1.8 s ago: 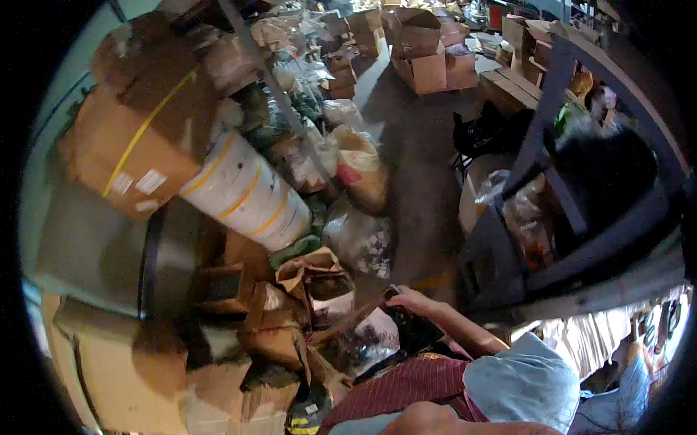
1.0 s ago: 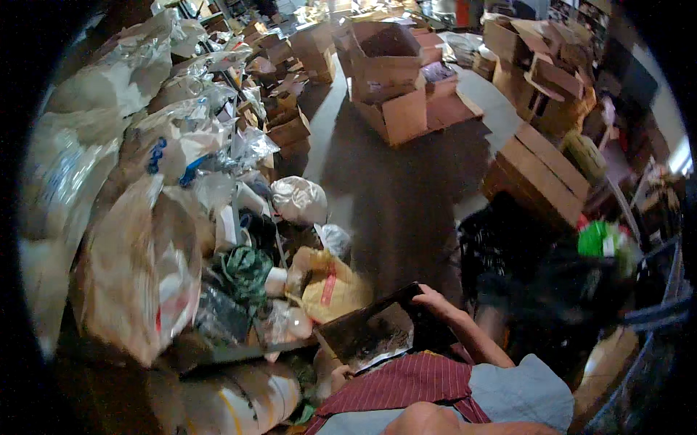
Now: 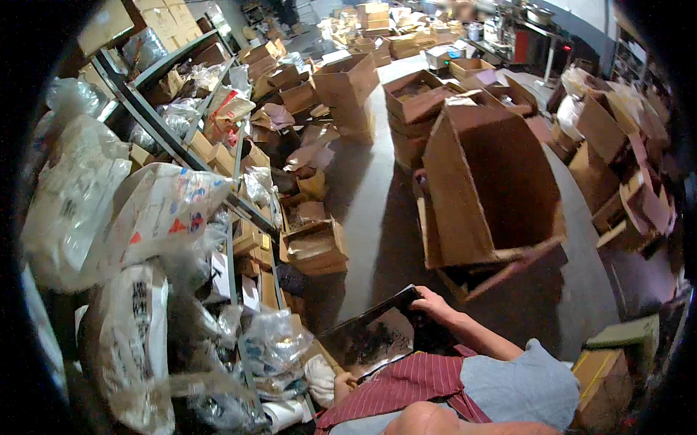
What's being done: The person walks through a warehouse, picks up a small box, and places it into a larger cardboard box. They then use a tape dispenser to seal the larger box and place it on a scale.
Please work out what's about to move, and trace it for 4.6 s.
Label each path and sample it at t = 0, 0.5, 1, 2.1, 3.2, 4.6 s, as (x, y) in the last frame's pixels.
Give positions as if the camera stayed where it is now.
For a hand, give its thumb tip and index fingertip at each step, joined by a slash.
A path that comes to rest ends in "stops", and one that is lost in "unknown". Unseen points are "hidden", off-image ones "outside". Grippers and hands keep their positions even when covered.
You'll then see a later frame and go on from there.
shoebox of dark metal parts with paper note: (372, 337) (338, 195) (336, 111) (381, 48) (381, 30) (319, 34)
left hand: (355, 376)/(355, 381) (311, 219)/(310, 223) (312, 123)/(314, 127) (369, 49)/(368, 53) (371, 31)/(368, 33) (317, 34)/(314, 37)
right hand: (409, 304)/(410, 292) (371, 172)/(373, 168) (362, 99)/(362, 102) (396, 42)/(395, 47) (393, 27)/(393, 29) (324, 30)/(324, 31)

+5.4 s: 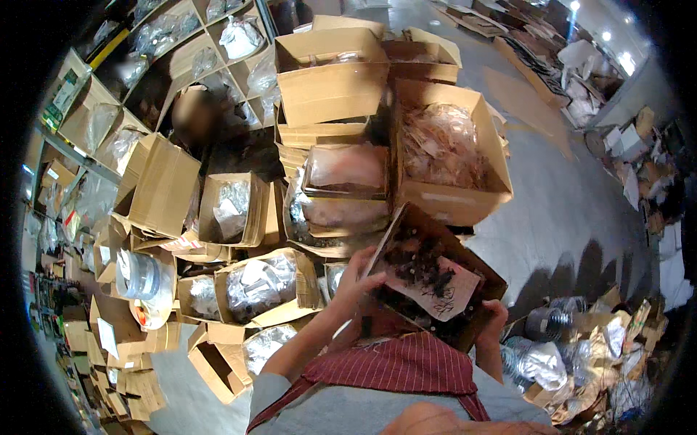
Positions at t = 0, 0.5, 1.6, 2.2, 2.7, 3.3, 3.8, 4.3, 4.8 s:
shoebox of dark metal parts with paper note: (433, 278) (448, 213) (444, 211) (444, 207) (447, 206) (450, 205) (449, 202) (466, 199) (454, 205)
shoebox with pink plastic bag: (346, 174) (346, 174) (330, 168) (343, 183) (341, 180) (323, 192) (275, 230) (288, 262) (268, 280)
left hand: (386, 274)/(377, 248) (378, 192)/(378, 192) (316, 198)/(324, 201) (357, 206)/(358, 208) (393, 217)/(393, 208) (326, 249)/(327, 249) (292, 280)/(291, 272) (297, 299)/(297, 296) (298, 290)/(285, 295)
right hand: (491, 303)/(486, 303) (510, 224)/(502, 224) (507, 222)/(500, 221) (509, 218)/(501, 215) (510, 213)/(500, 210) (513, 214)/(505, 214) (513, 211)/(507, 212) (526, 199)/(516, 199) (529, 205)/(522, 206)

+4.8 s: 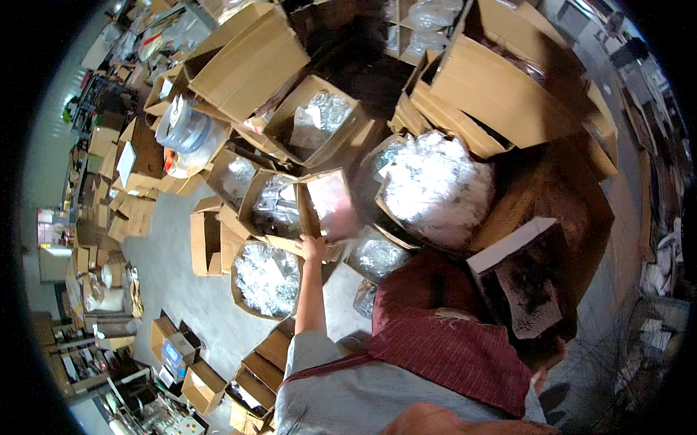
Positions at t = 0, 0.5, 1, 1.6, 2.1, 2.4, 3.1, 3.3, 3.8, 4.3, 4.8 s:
shoebox of dark metal parts with paper note: (523, 288) (524, 292) (438, 239) (470, 195) (458, 183) (469, 187) stops
shoebox with pink plastic bag: (329, 207) (354, 200) (354, 200) (354, 200) (351, 208) (365, 209) (360, 214) (355, 227) (340, 294) (279, 354) (226, 355)
left hand: (347, 232)/(333, 226) (483, 260)/(490, 252) (371, 218)/(379, 215) (421, 190)/(422, 196) (342, 220)/(334, 215) (345, 217)/(339, 214) (336, 196)/(342, 197) (325, 218)/(326, 217) (302, 313)/(308, 298) (271, 376)/(285, 374) (230, 380)/(243, 381)
right hand: (563, 356)/(559, 350) (545, 354)/(542, 351) (487, 288)/(495, 266) (515, 205)/(514, 201) (464, 200)/(459, 175) (390, 230)/(403, 220) (387, 237)/(387, 229) (398, 247)/(394, 231) (398, 264)/(383, 254) (300, 309)/(289, 301) (233, 312)/(232, 312)

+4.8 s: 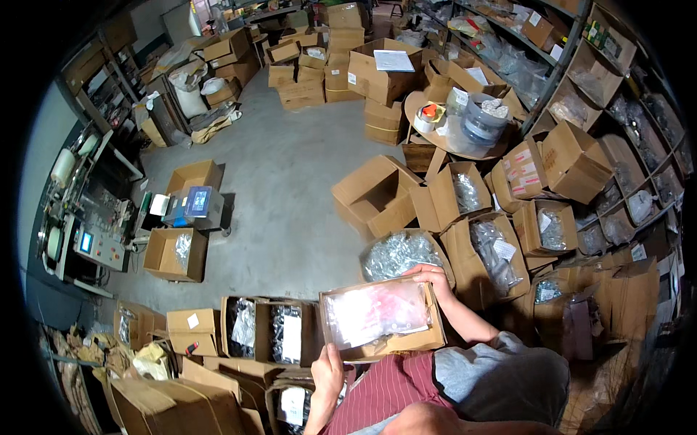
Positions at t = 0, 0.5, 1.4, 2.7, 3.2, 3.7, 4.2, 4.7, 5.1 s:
shoebox with pink plastic bag: (380, 319) (298, 190) (313, 87) (363, 75) (354, 81) (340, 96) (333, 85) (325, 66) (325, 64)
blue and orange tape dispenser: (430, 113) (430, 113) (430, 113) (395, 97) (365, 107) (343, 135) (376, 124) (360, 84) (351, 80)
left hand: (331, 345)/(336, 354) (259, 222)/(256, 222) (287, 104)/(296, 107) (345, 67)/(351, 73) (344, 70)/(350, 75) (332, 92)/(342, 95) (313, 83)/(321, 84) (308, 77)/(314, 78) (307, 71)/(315, 72)
right hand: (419, 280)/(406, 276) (337, 178)/(332, 182) (346, 98)/(346, 97) (390, 102)/(393, 108) (358, 107)/(363, 118) (334, 136)/(339, 149) (362, 133)/(375, 139) (351, 92)/(363, 95) (342, 88)/(349, 92)

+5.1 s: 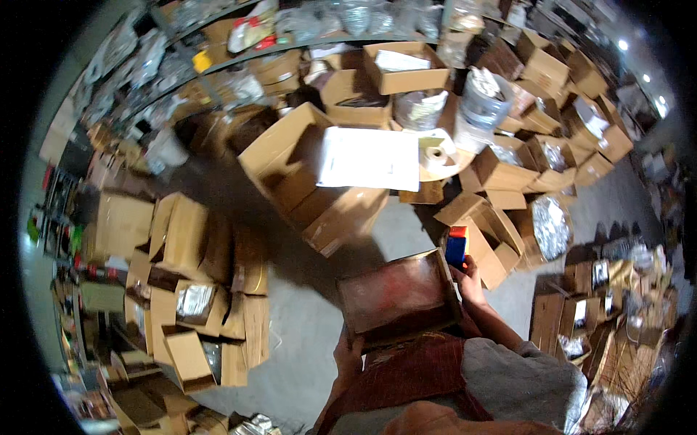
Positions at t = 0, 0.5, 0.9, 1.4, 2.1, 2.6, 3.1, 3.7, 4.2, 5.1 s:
shoebox with pink plastic bag: (399, 298) (460, 244) (498, 208) (434, 182) (379, 164) (374, 163) (378, 160) (392, 149) (385, 140) (389, 136)
blue and orange tape dispenser: (456, 247) (518, 220) (547, 186) (487, 145) (425, 134) (422, 120) (452, 131) (459, 134) (444, 97) (450, 122)
left hand: (363, 337)/(350, 321) (416, 263)/(406, 249) (459, 223)/(446, 213) (395, 214)/(385, 210) (349, 187)/(339, 186) (344, 198)/(331, 208) (341, 179)/(323, 174) (373, 154)/(369, 131) (417, 125)/(412, 135) (403, 139)/(399, 145)
right hand: (450, 266)/(454, 255) (500, 242)/(503, 236) (532, 211)/(534, 205) (475, 174)/(475, 165) (430, 155)/(432, 157) (420, 145)/(424, 142) (456, 154)/(451, 157) (461, 161)/(457, 162) (455, 146)/(449, 149) (471, 168)/(473, 174)

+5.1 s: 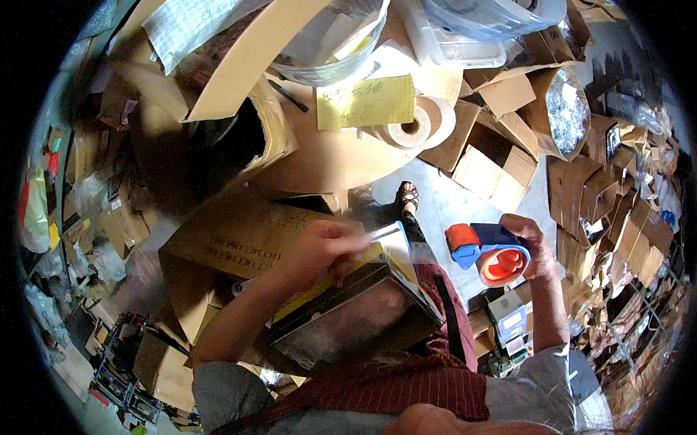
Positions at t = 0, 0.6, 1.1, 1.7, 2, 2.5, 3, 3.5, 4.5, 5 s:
shoebox with pink plastic bag: (354, 313) (358, 311) (386, 323) (374, 342) (375, 347) (366, 345) (366, 344) (352, 336) (366, 359) (350, 339)
blue and orange tape dispenser: (489, 252) (471, 271) (458, 289) (438, 305) (436, 319) (438, 334) (417, 338) (396, 338) (408, 302) (417, 339)
left hand: (366, 241)/(364, 254) (363, 250)/(342, 255) (361, 270)/(390, 240) (362, 283)/(389, 282) (356, 286)/(386, 283) (351, 288)/(372, 280) (355, 285)/(376, 274) (339, 264)/(351, 245) (352, 277)/(380, 268) (323, 267)/(346, 258)
right hand: (508, 226)/(510, 235) (493, 246)/(491, 254) (481, 263)/(456, 254) (457, 315)/(435, 279) (452, 325)/(437, 295) (451, 337)/(438, 314) (427, 345)/(421, 318) (398, 348)/(412, 310) (421, 310)/(407, 276) (425, 344)/(421, 319)

